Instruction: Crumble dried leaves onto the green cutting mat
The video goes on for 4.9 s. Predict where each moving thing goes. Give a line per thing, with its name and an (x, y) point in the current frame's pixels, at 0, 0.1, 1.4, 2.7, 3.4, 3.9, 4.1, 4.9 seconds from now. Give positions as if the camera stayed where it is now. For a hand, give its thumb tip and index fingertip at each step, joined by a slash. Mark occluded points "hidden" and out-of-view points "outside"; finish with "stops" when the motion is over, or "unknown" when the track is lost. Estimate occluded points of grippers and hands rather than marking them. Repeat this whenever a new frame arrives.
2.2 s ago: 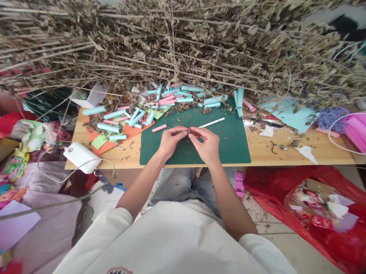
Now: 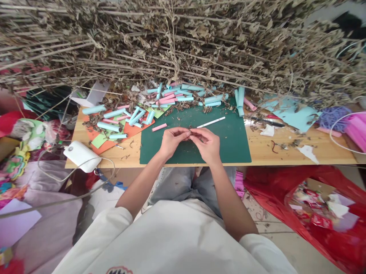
left hand: (192, 133)/(190, 132) (192, 133)/(190, 132) (191, 130)/(190, 132) (188, 131)/(191, 134) (189, 132)/(191, 130) (186, 132)/(188, 135) (183, 131)/(184, 132) (183, 132)/(182, 128)
right hand: (191, 136)/(191, 130) (192, 135)/(191, 131) (196, 130)/(197, 128) (194, 132)/(192, 133) (192, 132)/(188, 130) (197, 132)/(192, 133) (197, 133)/(191, 132) (191, 133)/(189, 127)

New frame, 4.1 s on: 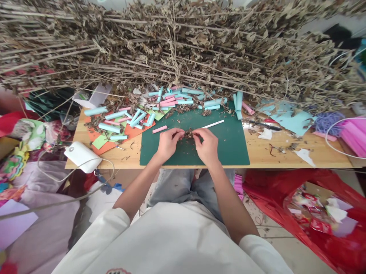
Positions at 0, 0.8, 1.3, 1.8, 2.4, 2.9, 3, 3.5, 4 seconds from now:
dried leaf clump: hidden hidden hidden hidden hidden hidden hidden (214, 105) (202, 120)
left hand: (183, 132)/(185, 134) (183, 134)/(182, 130) (188, 133)/(189, 133) (191, 133)/(192, 135) (174, 129)/(176, 130) (202, 150)/(204, 151) (220, 172)/(224, 172) (199, 156)/(210, 144) (187, 132)/(185, 121)
right hand: (197, 135)/(191, 134) (191, 135)/(190, 129) (195, 132)/(191, 133) (194, 134)/(190, 133) (195, 133)/(192, 133) (218, 128)/(213, 129) (223, 127)/(219, 126) (203, 113)/(207, 111) (202, 115)/(201, 115)

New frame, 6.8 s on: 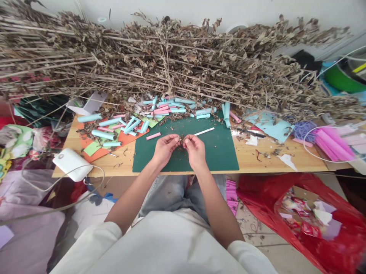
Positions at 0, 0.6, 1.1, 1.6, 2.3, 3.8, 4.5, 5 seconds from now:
right hand: (185, 139)/(184, 140) (184, 140)/(179, 139) (184, 138)/(182, 139) (187, 138)/(185, 138) (184, 140)/(180, 140) (185, 138)/(182, 139) (187, 138)/(183, 137) (183, 138)/(181, 133)

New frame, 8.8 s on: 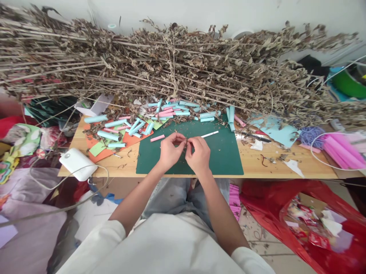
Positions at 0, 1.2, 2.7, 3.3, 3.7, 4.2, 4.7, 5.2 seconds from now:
small dried leaf sprig: hidden hidden (173, 111) (160, 104) (163, 106) (177, 113) (184, 126) (183, 133)
left hand: (186, 142)/(186, 140) (168, 124)/(170, 123) (168, 113)/(172, 112) (159, 106)/(163, 103) (164, 107)/(162, 105) (176, 117)/(175, 115) (181, 129)/(180, 124) (184, 132)/(181, 127)
right hand: (190, 143)/(186, 143) (190, 142)/(187, 143) (191, 143)/(188, 143) (192, 144)/(188, 144) (192, 143)/(188, 143) (182, 116)/(183, 109) (189, 122)/(186, 120) (185, 131)/(185, 131)

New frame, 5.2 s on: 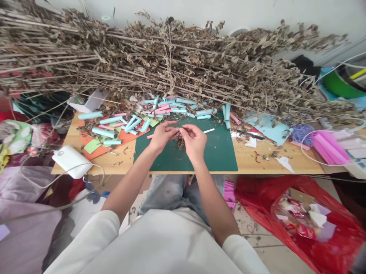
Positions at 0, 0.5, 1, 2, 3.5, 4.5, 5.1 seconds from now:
small dried leaf sprig: (180, 129) (181, 134) (181, 136) (182, 138) (181, 137) (181, 139) (181, 140)
left hand: (181, 129)/(178, 124) (181, 138)/(181, 132) (178, 138)/(177, 134) (181, 141)/(180, 138) stops
right hand: (182, 128)/(182, 127) (183, 134)/(181, 133) (185, 136)/(185, 133) (184, 139)/(182, 137) (182, 140)/(181, 138) stops

